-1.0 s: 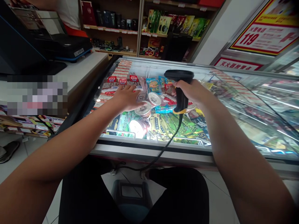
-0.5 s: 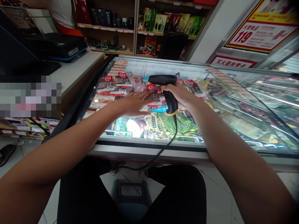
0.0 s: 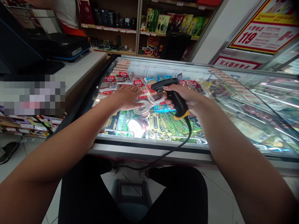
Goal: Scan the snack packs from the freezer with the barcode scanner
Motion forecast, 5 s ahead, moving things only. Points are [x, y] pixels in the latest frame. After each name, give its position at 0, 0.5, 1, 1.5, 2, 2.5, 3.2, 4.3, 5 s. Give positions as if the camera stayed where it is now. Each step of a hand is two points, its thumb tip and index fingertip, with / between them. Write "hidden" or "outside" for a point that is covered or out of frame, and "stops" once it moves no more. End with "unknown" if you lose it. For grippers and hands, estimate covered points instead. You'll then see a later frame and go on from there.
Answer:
black and yellow barcode scanner: [174, 96] [177, 91] [173, 93] [178, 95] [180, 94] [169, 92] [176, 95] [176, 91] [183, 94]
left hand: [145, 104]/[146, 91] [141, 100]/[138, 90] [154, 112]/[155, 99] [151, 109]/[151, 97] [152, 108]/[155, 98] [152, 105]/[155, 93] [156, 110]/[156, 94] [156, 109]/[161, 96] [154, 106]/[156, 94]
right hand: [162, 88]/[166, 96] [165, 86]/[169, 92] [162, 84]/[163, 90] [164, 85]/[165, 94] [165, 88]/[173, 96] [162, 79]/[158, 88] [164, 82]/[166, 93] [167, 81]/[164, 88] [170, 82]/[169, 90]

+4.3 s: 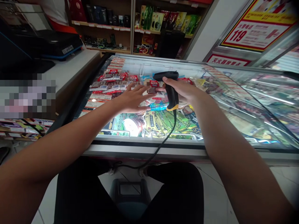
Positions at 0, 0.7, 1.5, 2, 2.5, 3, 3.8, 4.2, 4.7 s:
black and yellow barcode scanner: [170, 88] [176, 91] [169, 83] [181, 90] [189, 85] [172, 88] [181, 90] [180, 89] [172, 91]
left hand: [151, 107]/[155, 94] [148, 104]/[151, 92] [153, 110]/[157, 99] [157, 108]/[158, 95] [155, 108]/[153, 94] [153, 105]/[149, 93] [158, 111]/[155, 95] [159, 111]/[159, 95] [155, 106]/[156, 91]
right hand: [160, 78]/[158, 86] [164, 79]/[163, 88] [163, 69]/[156, 82] [169, 76]/[169, 88] [179, 72]/[184, 85] [163, 76]/[163, 87] [170, 73]/[168, 86] [172, 73]/[170, 84] [161, 81]/[165, 90]

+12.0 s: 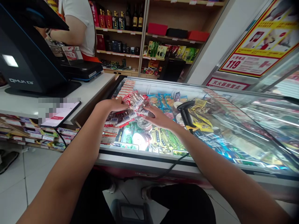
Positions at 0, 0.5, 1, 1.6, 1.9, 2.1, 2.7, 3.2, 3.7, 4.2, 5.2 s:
black and yellow barcode scanner: [186, 114] [186, 114] [186, 114] [186, 114] [186, 114] [186, 116] [159, 111] [151, 107] [154, 110] [163, 117] [143, 104]
clear snack pack with red label: hidden [154, 116] [154, 116] [154, 116] [154, 116] [154, 116] [155, 115] [155, 114] [167, 107] [172, 96] [171, 107]
left hand: [129, 106]/[122, 100] [153, 96]/[148, 68] [151, 96]/[152, 89] [129, 78]/[136, 101] [131, 77]/[138, 100] [136, 80]/[139, 101] [162, 105]/[160, 111] [153, 99]/[152, 104] [157, 100]/[156, 106] [166, 105]/[161, 116] [144, 94]/[143, 102]
right hand: [142, 117]/[142, 108] [166, 99]/[182, 76] [166, 97]/[163, 89] [190, 89]/[174, 109] [181, 92]/[185, 103] [180, 108]/[192, 112] [159, 101]/[159, 111] [149, 122]/[157, 112] [173, 103]/[175, 104] [179, 99]/[178, 99] [152, 108]/[152, 109]

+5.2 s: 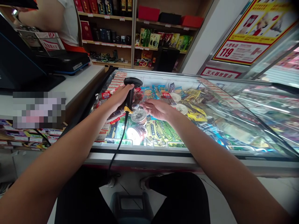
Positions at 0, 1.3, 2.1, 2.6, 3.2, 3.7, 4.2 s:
black and yellow barcode scanner: [131, 93] [144, 101] [137, 97] [134, 95] [135, 95] [135, 92] [143, 103]
clear snack pack with red label: hidden [164, 90] [167, 99] [168, 99] [168, 99] hidden hidden
clear snack pack with red label: hidden hidden hidden hidden [140, 106] [148, 105] [161, 88]
left hand: [134, 85]/[134, 93] [151, 89]/[151, 102] unknown
right hand: [145, 100]/[144, 101] [171, 88]/[172, 91] [170, 92]/[169, 88] [141, 103]/[140, 105] [134, 111]/[138, 108] [151, 99]/[151, 100] [164, 91]/[167, 92]

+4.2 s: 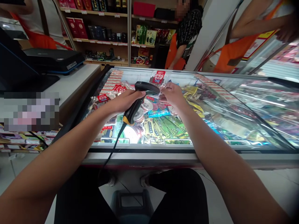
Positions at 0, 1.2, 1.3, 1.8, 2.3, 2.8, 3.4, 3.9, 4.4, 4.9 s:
black and yellow barcode scanner: [138, 101] [134, 99] [132, 93] [135, 98] [129, 94] [131, 100] [131, 95] [134, 97] [132, 99] [128, 110]
clear snack pack with red label: [156, 85] [160, 94] hidden hidden hidden hidden hidden hidden hidden hidden
clear snack pack with red label: hidden [142, 106] [145, 97] [151, 88] [164, 93] [169, 93] hidden hidden hidden hidden
clear snack pack with red label: hidden hidden hidden hidden [138, 97] [145, 98] [145, 95] [150, 86] [164, 94] [165, 92]
left hand: [146, 92]/[139, 104] [141, 88]/[139, 99] [137, 83]/[138, 94] [142, 87]/[143, 98] [134, 85]/[133, 93] [138, 91]/[134, 99] [136, 85]/[137, 94] [141, 85]/[142, 95] [138, 90]/[136, 98] [138, 105]/[134, 109]
right hand: [159, 88]/[163, 89] [144, 98]/[145, 101] [148, 94]/[149, 96] [154, 89]/[156, 92] [173, 90]/[176, 88] [148, 96]/[148, 93] [150, 95]/[149, 91] [156, 90]/[155, 85] [176, 90]/[175, 90] [147, 96]/[146, 90]

